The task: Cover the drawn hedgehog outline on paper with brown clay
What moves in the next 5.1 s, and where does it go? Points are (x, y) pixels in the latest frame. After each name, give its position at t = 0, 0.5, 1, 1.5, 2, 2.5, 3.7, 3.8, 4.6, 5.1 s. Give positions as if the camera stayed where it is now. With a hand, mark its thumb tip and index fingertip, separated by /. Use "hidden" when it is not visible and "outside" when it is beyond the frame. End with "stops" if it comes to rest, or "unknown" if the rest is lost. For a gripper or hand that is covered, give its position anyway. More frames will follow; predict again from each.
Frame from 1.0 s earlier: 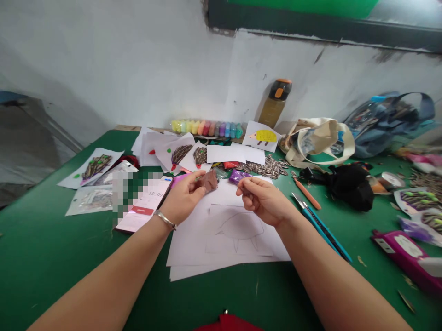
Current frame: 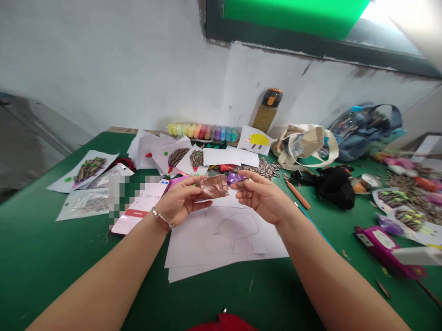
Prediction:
plastic packet of brown clay: (212, 187) (213, 191) (212, 193) (209, 196) stops
piece of brown clay: (240, 186) (248, 212) (245, 211) (239, 213) (238, 217) (239, 218) (242, 219) (242, 219) (242, 220) (246, 217)
left hand: (205, 189)/(209, 178) (209, 192)/(211, 180) (213, 191)/(210, 180) (236, 216)/(233, 200) (242, 221)/(241, 226) (242, 219)/(239, 225) (243, 219)/(243, 225) (242, 220)/(243, 224) (248, 225)/(245, 228) (248, 223)/(243, 226)
right hand: (244, 181)/(240, 176) (248, 216)/(241, 206) (248, 210)/(246, 204) (244, 214)/(242, 210) (242, 216)/(241, 217) (242, 219)/(242, 220) (243, 220)/(246, 224) (243, 220)/(246, 224) (244, 216)/(243, 219) (244, 225)/(246, 229)

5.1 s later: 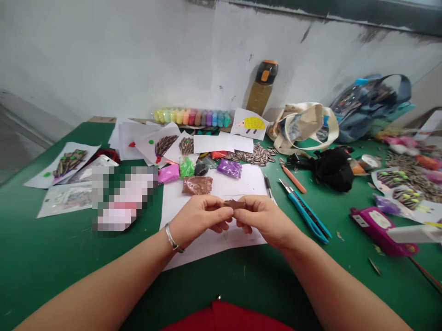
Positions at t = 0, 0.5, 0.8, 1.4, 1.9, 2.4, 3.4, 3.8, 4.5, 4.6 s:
piece of brown clay: (234, 205) (231, 209) (232, 210) (232, 208) (232, 214) (231, 215) (232, 214) (228, 216) (229, 213) (228, 211)
left hand: (236, 211)/(232, 215) (232, 210)/(230, 217) (233, 209)/(231, 216) (236, 209)/(231, 218) (235, 206)/(234, 217) (234, 208)/(230, 217) (235, 210)/(234, 203) (232, 208)/(229, 216) (231, 209)/(230, 206) (231, 208)/(229, 201)

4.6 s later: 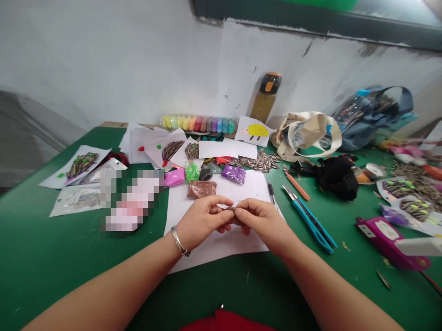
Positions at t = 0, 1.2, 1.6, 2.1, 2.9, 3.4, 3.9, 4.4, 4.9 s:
left hand: (236, 212)/(234, 206) (231, 214)/(234, 204) (232, 211)/(234, 207) (220, 215)/(223, 209) (217, 219)/(222, 221) (217, 230)/(221, 231) (215, 231)/(217, 234) (216, 232)/(217, 236) (216, 232)/(213, 237)
right hand: (235, 210)/(236, 217) (245, 214)/(239, 198) (247, 209)/(246, 207) (243, 214)/(239, 217) (244, 209)/(238, 204) (263, 229)/(242, 224) (262, 225)/(239, 220) (260, 231)/(229, 224) (251, 238)/(234, 236)

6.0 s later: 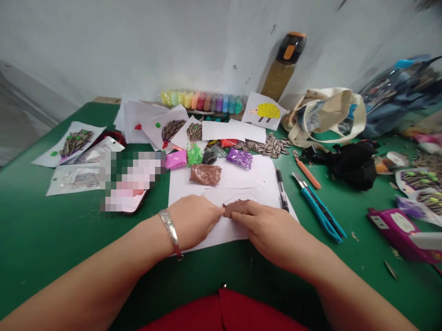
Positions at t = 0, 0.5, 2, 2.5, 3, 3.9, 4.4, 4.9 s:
piece of brown clay: (236, 207) (236, 207) (235, 206) (235, 206) (235, 207) (234, 205) (228, 209) (227, 210)
left hand: (219, 218)/(217, 222) (220, 218)/(218, 222) (213, 211)/(216, 219) (212, 212)/(210, 222) (211, 211)/(206, 222) (212, 212)/(216, 219) stops
right hand: (253, 226)/(226, 217) (250, 226)/(226, 216) (239, 228)/(225, 219) (237, 226)/(221, 216) (238, 229)/(220, 219) (238, 223)/(219, 212) (241, 220)/(222, 214) (239, 218)/(223, 215)

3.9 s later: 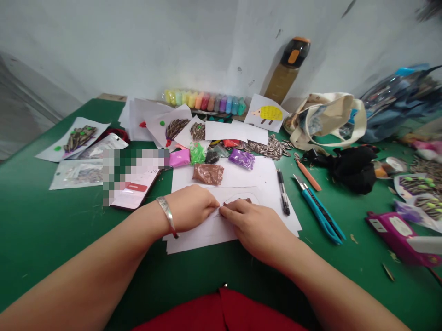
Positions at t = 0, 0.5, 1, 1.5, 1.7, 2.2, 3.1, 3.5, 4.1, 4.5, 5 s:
piece of brown clay: (236, 204) (230, 207) (229, 209) (230, 209) stops
left hand: (214, 210)/(218, 218) (214, 210)/(213, 219) (214, 210)/(216, 219) (215, 207)/(223, 207) (217, 209)/(223, 214) (219, 208)/(228, 207) (219, 208)/(229, 210) (216, 208)/(230, 204) stops
right hand: (239, 222)/(221, 211) (243, 219)/(224, 213) (241, 217)/(225, 214) (248, 218)/(227, 214) (251, 216)/(228, 211) (248, 214)/(229, 208) (247, 217)/(226, 209) (259, 215)/(236, 205) (254, 216)/(233, 207) (255, 215)/(233, 207) (254, 213)/(238, 207)

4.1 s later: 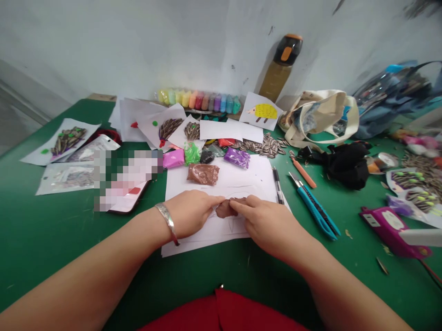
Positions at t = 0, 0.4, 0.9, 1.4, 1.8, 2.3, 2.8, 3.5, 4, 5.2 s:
left hand: (213, 208)/(227, 204) (214, 209)/(227, 204) (214, 209)/(227, 202) (216, 209)/(229, 200) (214, 209)/(228, 195) (215, 210)/(229, 200) stops
right hand: (250, 215)/(229, 207) (251, 215)/(229, 207) (250, 212)/(234, 207) (243, 211)/(229, 201) (259, 212)/(240, 204) (253, 212)/(236, 202) (253, 213)/(239, 206) (255, 222)/(237, 215) (258, 222)/(234, 214) (258, 227)/(236, 218)

